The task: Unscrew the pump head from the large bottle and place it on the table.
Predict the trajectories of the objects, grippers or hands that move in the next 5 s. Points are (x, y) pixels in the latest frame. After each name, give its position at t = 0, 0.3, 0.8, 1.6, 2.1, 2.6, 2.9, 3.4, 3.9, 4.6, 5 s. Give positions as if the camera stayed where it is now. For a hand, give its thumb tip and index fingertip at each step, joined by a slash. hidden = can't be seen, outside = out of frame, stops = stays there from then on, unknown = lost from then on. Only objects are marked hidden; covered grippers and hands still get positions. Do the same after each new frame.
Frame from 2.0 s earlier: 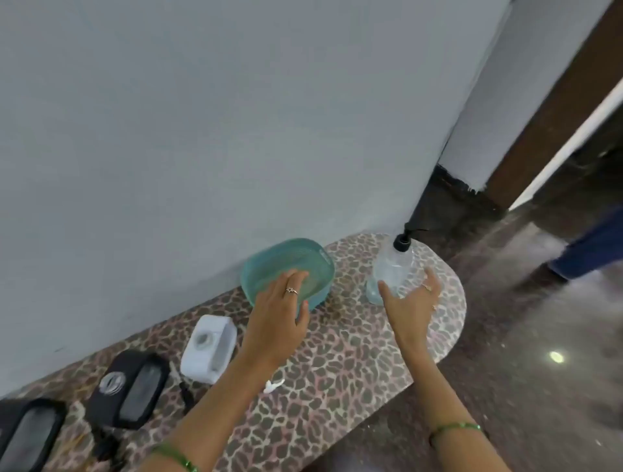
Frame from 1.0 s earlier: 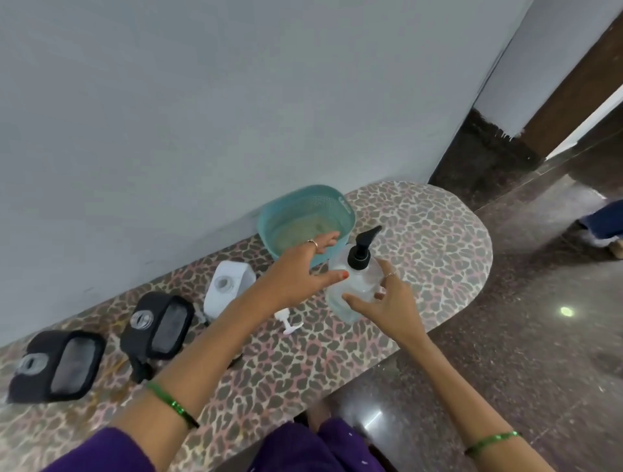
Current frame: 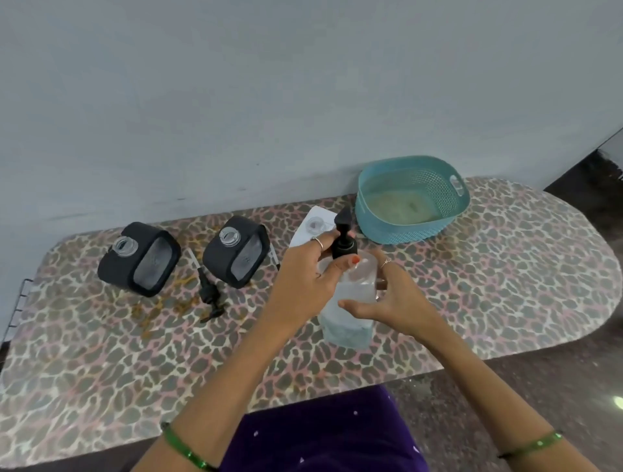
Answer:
large clear plastic bottle: (349, 304) (348, 303) (341, 309) (377, 372) (384, 383) (381, 372) (382, 380) (383, 385) (386, 383) (383, 389) (376, 401)
black pump head with long tube: (344, 247) (340, 245) (336, 266) (364, 311) (381, 321) (381, 312) (370, 299) (295, 273) (312, 200) (84, 383) (106, 378)
left hand: (353, 256)/(351, 239) (368, 248)/(343, 228) (344, 269)/(353, 236) (416, 297)/(364, 291) (418, 315)/(380, 288) (397, 307)/(378, 279) (400, 289)/(387, 273) (332, 243)/(320, 224) (375, 169)/(346, 170) (86, 327)/(117, 340) (115, 339)/(118, 359)
right hand: (339, 308)/(346, 260) (330, 305)/(350, 263) (329, 306)/(344, 257) (340, 348)/(375, 299) (354, 347)/(391, 319) (354, 343)/(391, 303) (354, 355)/(391, 307) (357, 357)/(392, 320) (360, 353)/(396, 322) (363, 356)/(394, 340) (359, 367)/(399, 339)

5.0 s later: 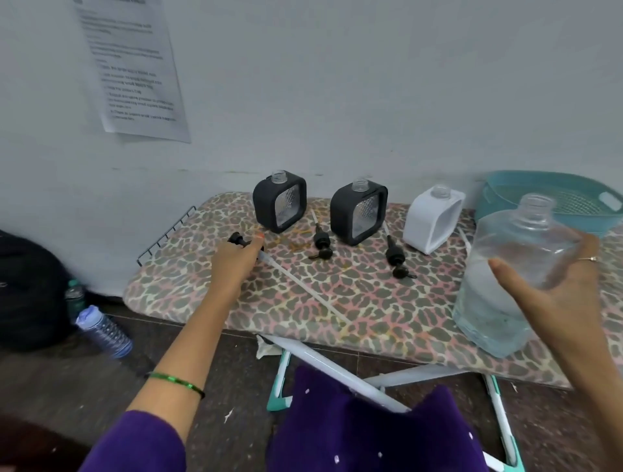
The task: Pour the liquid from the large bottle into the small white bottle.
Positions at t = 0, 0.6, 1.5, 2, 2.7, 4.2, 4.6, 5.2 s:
large clear plastic bottle: (508, 280) (508, 283) (528, 276) (538, 273) (594, 277) (555, 259) (557, 258) (561, 256)
black pump head with long tube: (251, 249) (249, 263) (255, 260) stops
small white square bottle: (433, 221) (433, 221) (440, 216) (443, 222) (445, 283) stops
left hand: (260, 236)/(254, 253) (267, 247)/(250, 269) (451, 223)/(415, 194) (447, 214)/(424, 205) (448, 284)/(428, 251) (443, 296)/(414, 251) stops
right hand: (487, 262)/(538, 224) (493, 266)/(536, 221) (506, 271)/(546, 228) (500, 267)/(548, 229) (543, 281)/(607, 228) (523, 291)/(537, 219) (526, 287)/(534, 217) (523, 287)/(527, 214)

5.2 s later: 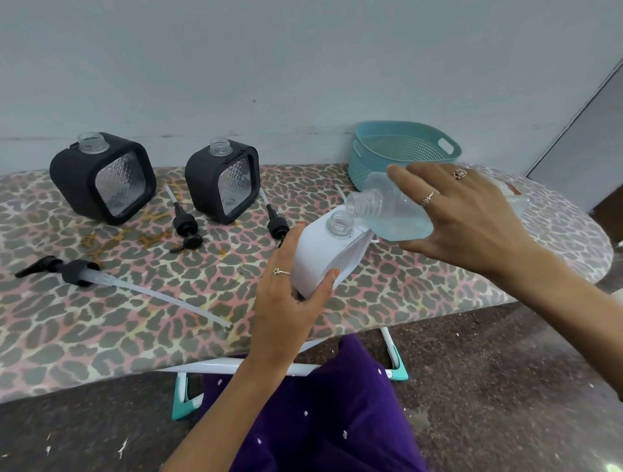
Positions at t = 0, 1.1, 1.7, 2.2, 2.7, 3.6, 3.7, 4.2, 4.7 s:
large clear plastic bottle: (426, 206) (432, 202) (433, 202) (434, 199) stops

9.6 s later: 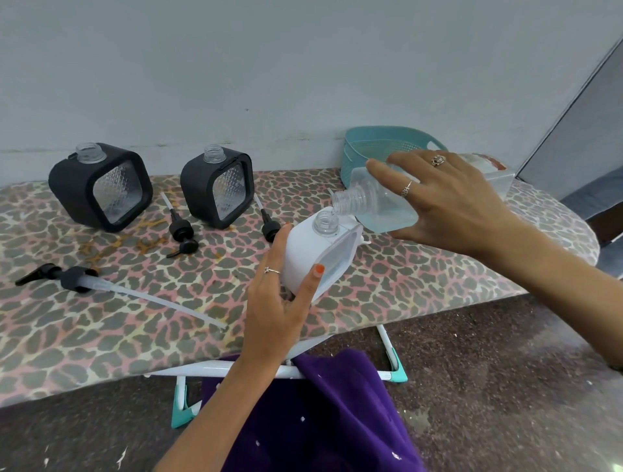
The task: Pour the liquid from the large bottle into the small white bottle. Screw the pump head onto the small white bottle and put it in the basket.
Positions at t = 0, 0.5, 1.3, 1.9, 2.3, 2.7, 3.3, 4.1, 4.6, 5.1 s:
large clear plastic bottle: (419, 193) (408, 201) (465, 215) (477, 218) (480, 213) stops
small white square bottle: (321, 253) (321, 252) (323, 253) (321, 253) (321, 253) (304, 252) stops
white pump head: hidden hidden (355, 215) (355, 215) (355, 215) (351, 218) (381, 194) (368, 161) (318, 177) (309, 179)
left hand: (317, 265)/(285, 223) (314, 264)/(284, 221) (316, 267)/(291, 223) (317, 264)/(291, 232) (320, 264)/(292, 234) (304, 262)/(273, 234) (293, 253)/(261, 225) stops
right hand: (386, 230)/(376, 163) (380, 232)/(374, 164) (443, 193)/(494, 166) (467, 194)/(520, 186) (408, 231)/(423, 198) (344, 251)/(342, 218) (378, 199)/(378, 184) (374, 146)/(371, 155) (318, 158)/(310, 170) (307, 161)/(305, 178)

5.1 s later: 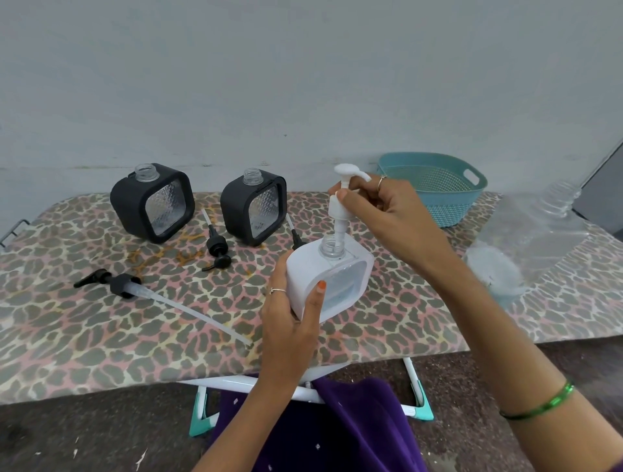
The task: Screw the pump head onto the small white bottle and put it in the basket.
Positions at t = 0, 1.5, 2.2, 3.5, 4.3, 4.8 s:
white pump head: (340, 205) (333, 232) stops
right hand: (339, 188)/(336, 203) (313, 243)/(333, 218) (333, 242)/(332, 211) (318, 249)/(338, 228) (318, 245)/(323, 222) (324, 248)/(328, 223)

